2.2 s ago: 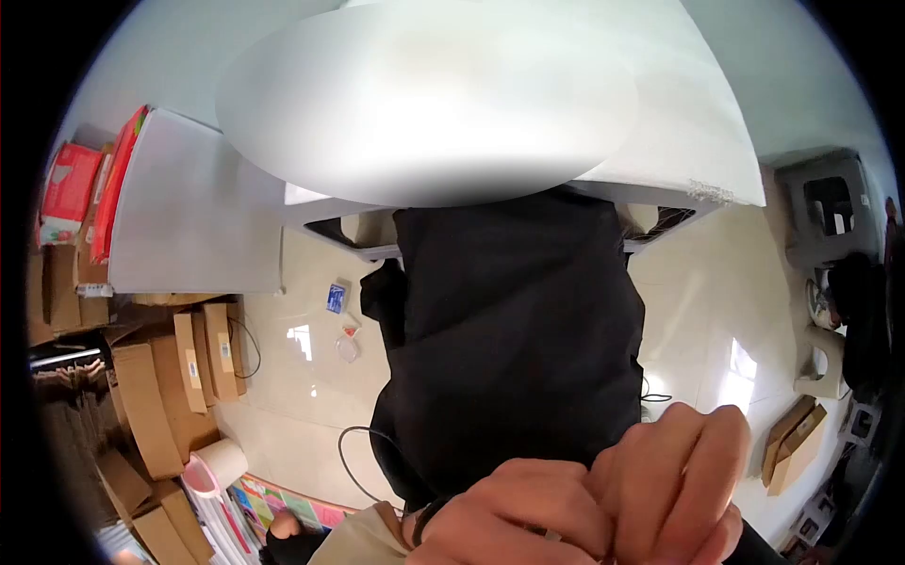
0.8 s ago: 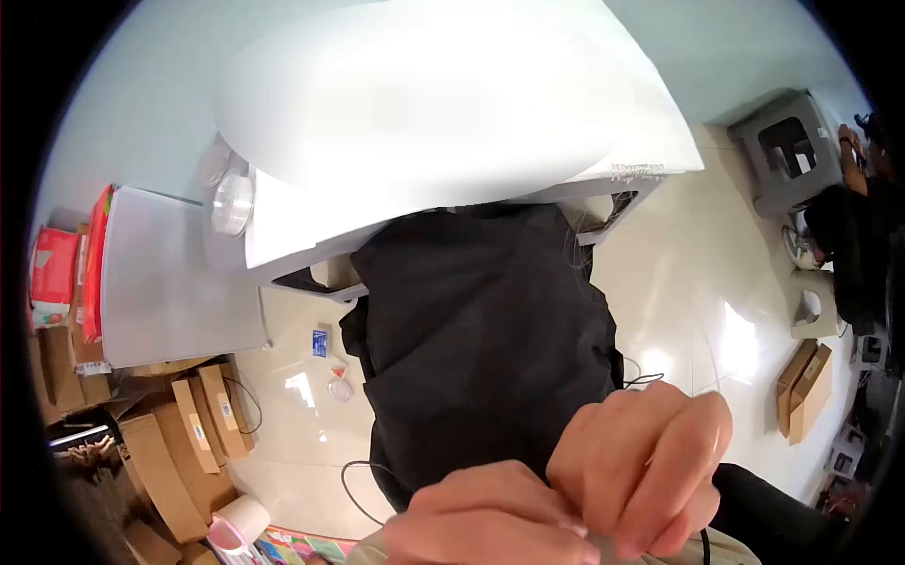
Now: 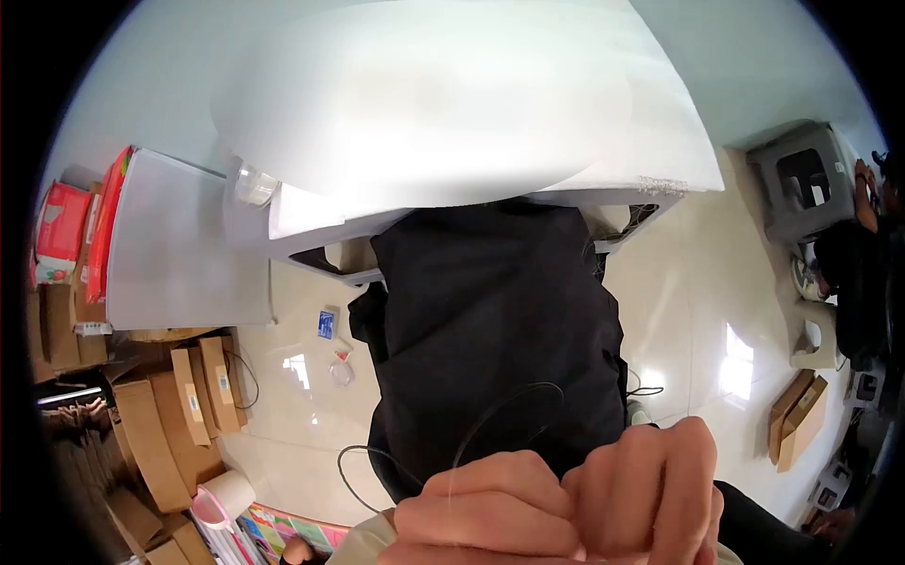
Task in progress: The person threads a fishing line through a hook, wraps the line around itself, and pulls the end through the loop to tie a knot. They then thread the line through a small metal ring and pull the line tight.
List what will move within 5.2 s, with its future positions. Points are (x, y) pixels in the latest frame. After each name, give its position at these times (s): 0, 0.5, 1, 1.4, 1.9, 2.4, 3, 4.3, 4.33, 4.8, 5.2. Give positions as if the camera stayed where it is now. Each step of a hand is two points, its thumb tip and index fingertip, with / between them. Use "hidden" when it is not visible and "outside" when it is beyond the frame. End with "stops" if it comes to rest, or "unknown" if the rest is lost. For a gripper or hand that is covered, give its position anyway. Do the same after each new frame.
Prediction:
small metal fishing hook: hidden hidden hidden hidden hidden (497, 382) hidden (608, 356) (602, 357) (554, 296) (526, 263)
thin clear fishing line: (495, 407) (556, 388) (444, 434) (528, 427) (540, 387) (550, 347) (646, 465) (634, 346) (633, 345) (557, 321) (560, 252)
left hand: outside outside/(579, 559) outside outside outside/(543, 549) (438, 360)/(465, 350) (557, 494)/(572, 460) (467, 270)/(495, 272) (460, 271)/(490, 273) (451, 296)/(486, 292) (410, 293)/(439, 280)
right hand: outside outside/(575, 552) outside/(594, 506) (610, 562)/(589, 494) (664, 331)/(624, 402) (751, 284)/(741, 289) (694, 400)/(667, 409) (601, 393)/(626, 310) (601, 389)/(622, 306) (582, 356)/(600, 325) (603, 317)/(629, 283)

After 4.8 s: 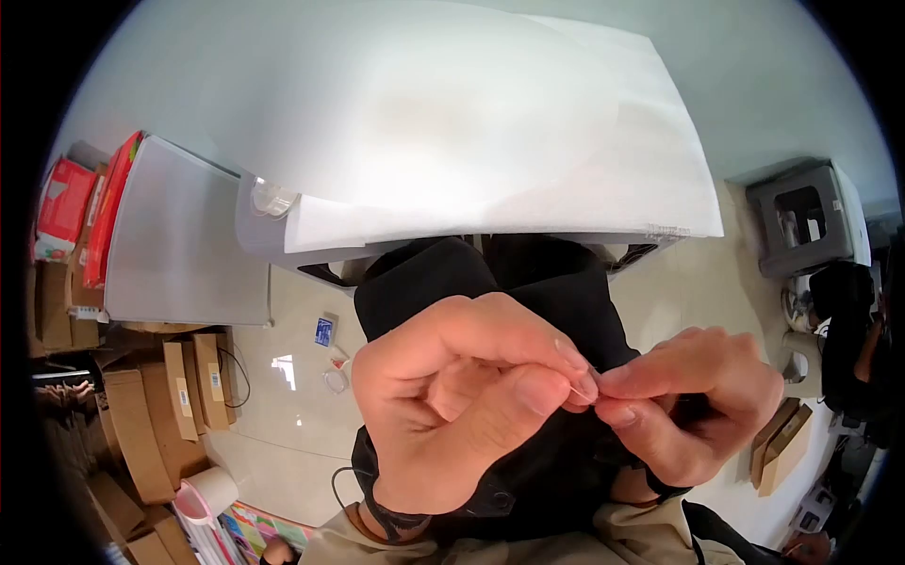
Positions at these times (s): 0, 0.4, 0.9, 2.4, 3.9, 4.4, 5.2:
small metal fishing hook: (596, 372) (572, 338) (560, 365) hidden (647, 435) (619, 449) (641, 461)
thin clear fishing line: (591, 384) (599, 332) (594, 338) (573, 449) (648, 408) (640, 419) (648, 427)
left hand: (538, 379)/(544, 362) (497, 369)/(503, 348) (495, 370)/(505, 349) (568, 528)/(556, 399) (624, 446)/(623, 424) (601, 446)/(606, 435) (616, 455)/(624, 446)
right hand: (601, 405)/(616, 382) (621, 379)/(642, 351) (586, 367)/(592, 334) (593, 423)/(611, 407) (646, 438)/(667, 429) (623, 458)/(645, 442) (632, 486)/(656, 425)

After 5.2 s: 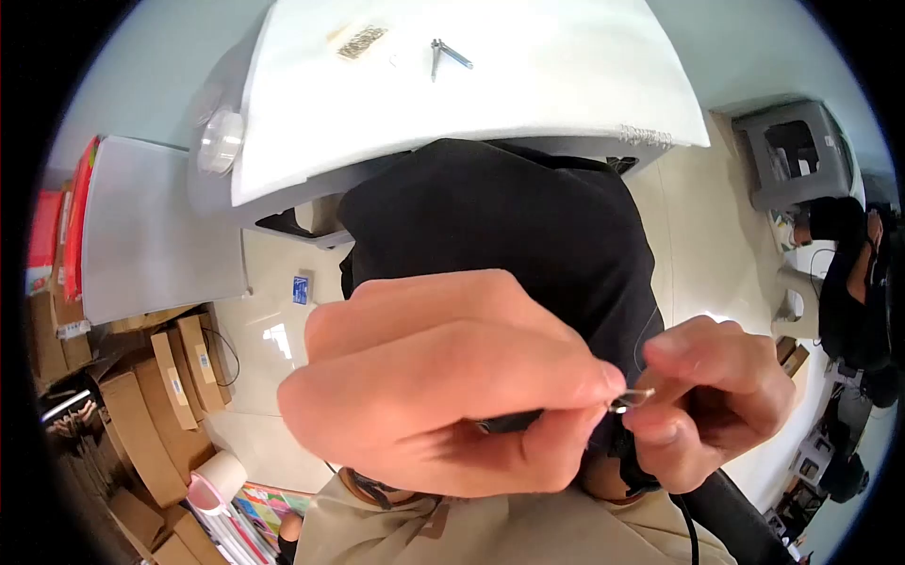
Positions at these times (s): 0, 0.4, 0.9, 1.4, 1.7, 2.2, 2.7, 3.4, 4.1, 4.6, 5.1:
small metal fishing hook: (633, 394) (661, 393) (640, 468) (634, 441) (646, 418) (655, 386) (644, 374) (622, 363) (614, 364) (635, 358) (624, 342)
thin clear fishing line: (641, 339) (656, 338) (674, 338) (661, 320) (659, 401) (678, 337) (667, 369) (632, 363) (623, 364) (640, 368) (618, 361)
left hand: (596, 386)/(604, 370) (609, 440)/(626, 399) (645, 476)/(630, 453) (629, 435)/(625, 414) (642, 402)/(640, 385) (655, 387)/(657, 335) (638, 370)/(632, 339) (589, 356)/(595, 332) (582, 347)/(596, 336) (615, 345)/(604, 338) (604, 342)/(594, 331)
right hand: (624, 433)/(652, 340) (692, 388)/(721, 296) (641, 455)/(665, 408) (625, 433)/(657, 398) (634, 417)/(666, 386) (661, 385)/(683, 355) (649, 384)/(674, 353) (637, 382)/(664, 351) (649, 358)/(658, 339) (664, 365)/(675, 358) (629, 388)/(634, 381)

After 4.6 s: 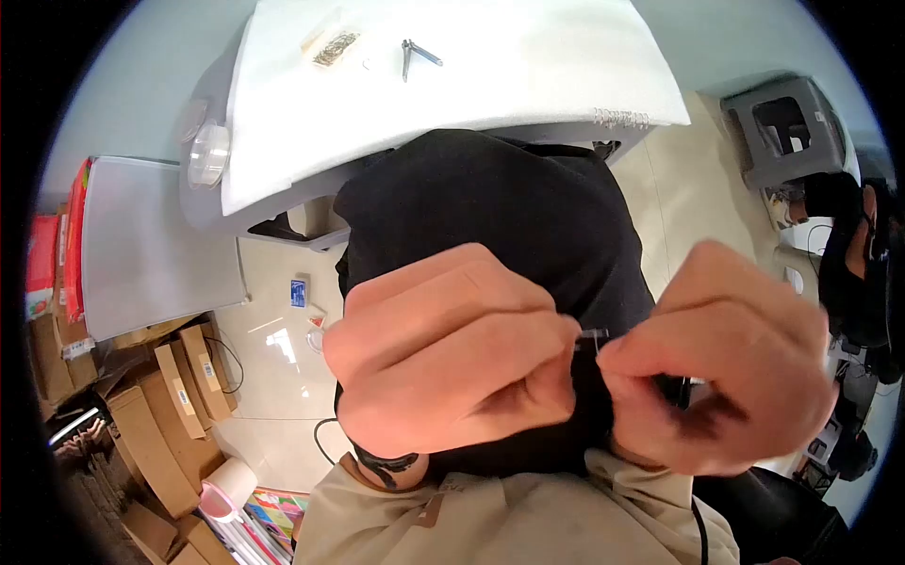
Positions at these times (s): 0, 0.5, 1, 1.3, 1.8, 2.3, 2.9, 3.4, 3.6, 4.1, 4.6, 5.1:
small metal fishing hook: (590, 335) (572, 318) (566, 331) (597, 435) (602, 430) (574, 396) (554, 334) (580, 425) (559, 306) (595, 371) (616, 409) (597, 348)
thin clear fishing line: (597, 345) (571, 337) (566, 349) (603, 409) (600, 392) (562, 368) (566, 370) (577, 392) (560, 330) (595, 383) (607, 377) (593, 360)
left hand: (569, 323)/(555, 315) (554, 319)/(539, 308) (544, 332)/(536, 321) (602, 428)/(563, 403) (613, 445)/(575, 396) (565, 398)/(542, 365) (549, 351)/(523, 335) (565, 381)/(543, 378) (529, 314)/(536, 314) (582, 357)/(564, 358) (588, 386)/(600, 392) (567, 366)/(567, 364)
right hand: (627, 342)/(631, 333) (591, 366)/(590, 357) (583, 395)/(584, 376) (609, 387)/(612, 369) (605, 360)/(608, 342) (577, 362)/(583, 343) (590, 381)/(594, 373) (589, 367)/(589, 353) (578, 375)/(582, 364) (615, 383)/(616, 373) (607, 350)/(610, 332) (585, 391)/(601, 379)

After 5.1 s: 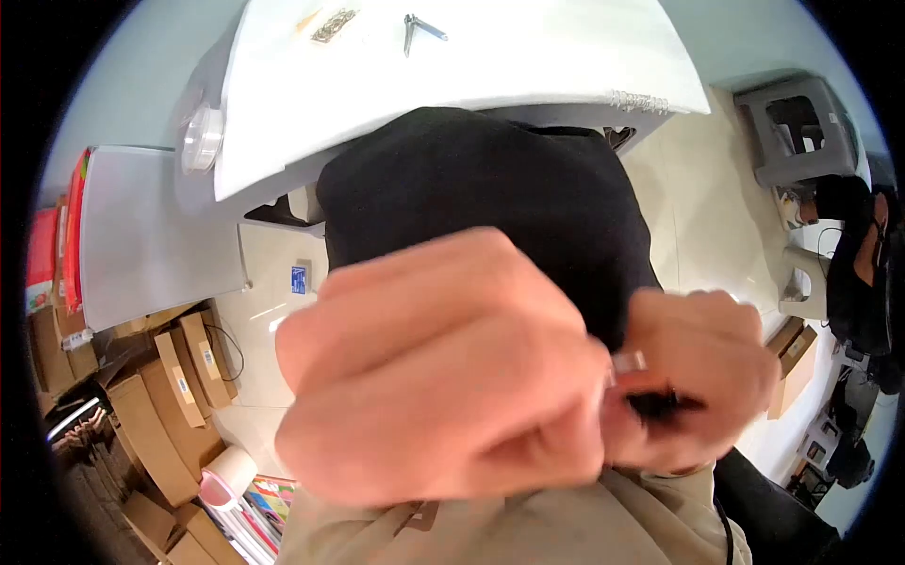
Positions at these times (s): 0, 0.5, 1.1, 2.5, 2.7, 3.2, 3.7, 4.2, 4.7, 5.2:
small metal fishing hook: (626, 363) (593, 367) hidden (570, 502) (552, 531) (454, 300) (482, 413) (545, 444) (581, 524) (497, 369)
thin clear fishing line: (618, 374) (590, 408) (589, 445) (606, 423) (572, 408) (498, 380) (501, 414) (560, 440) (580, 472) (539, 370)
left hand: (588, 382)/(591, 384) (563, 397)/(567, 380) (568, 489)/(548, 469) (554, 529)/(522, 484) (501, 519)/(496, 497) (404, 325)/(394, 307) (464, 406)/(447, 406) (534, 440)/(501, 437) (563, 518)/(557, 497) (464, 378)/(453, 329)
right hand: (605, 408)/(623, 394) (596, 436)/(613, 428) (603, 412)/(620, 416) (627, 363)/(673, 337) (601, 323)/(626, 301) (524, 444)/(517, 424) (514, 447)/(531, 397) (579, 435)/(599, 432) (582, 435)/(612, 416) (582, 367)/(569, 351)

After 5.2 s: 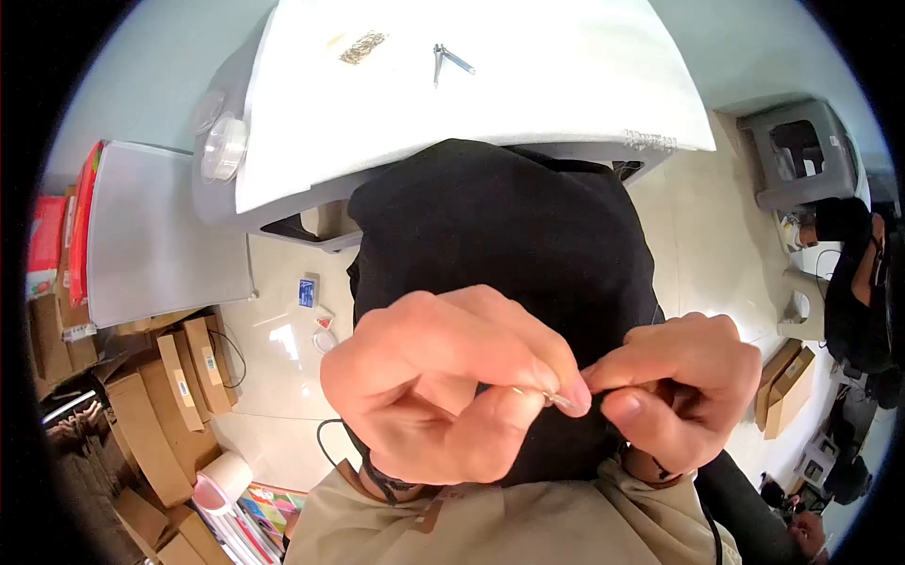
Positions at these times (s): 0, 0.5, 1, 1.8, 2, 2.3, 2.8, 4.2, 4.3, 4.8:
small metal fishing hook: (553, 398) (549, 422) (587, 415) (718, 385) (702, 388) (625, 401) hidden (546, 409) (546, 423) (539, 407)
thin clear fishing line: (573, 397) (600, 401) (593, 326) (614, 341) (545, 298) (487, 265) (377, 316) (497, 423) (500, 419) (511, 368)
left hand: (534, 407)/(514, 367) (510, 423)/(493, 399) (559, 398)/(562, 394) outside/(510, 475) (633, 491)/(583, 407) (585, 463)/(552, 402) (573, 477)/(551, 441) (415, 433)/(419, 412) (419, 427)/(426, 402) (414, 439)/(442, 297)
right hand: (601, 393)/(592, 380) (649, 370)/(671, 277) (613, 399)/(622, 390) (696, 392)/(706, 373) (674, 399)/(685, 376) (604, 418)/(620, 392) (587, 462)/(603, 431) (536, 453)/(565, 421) (540, 458)/(570, 428) (524, 437)/(554, 411)

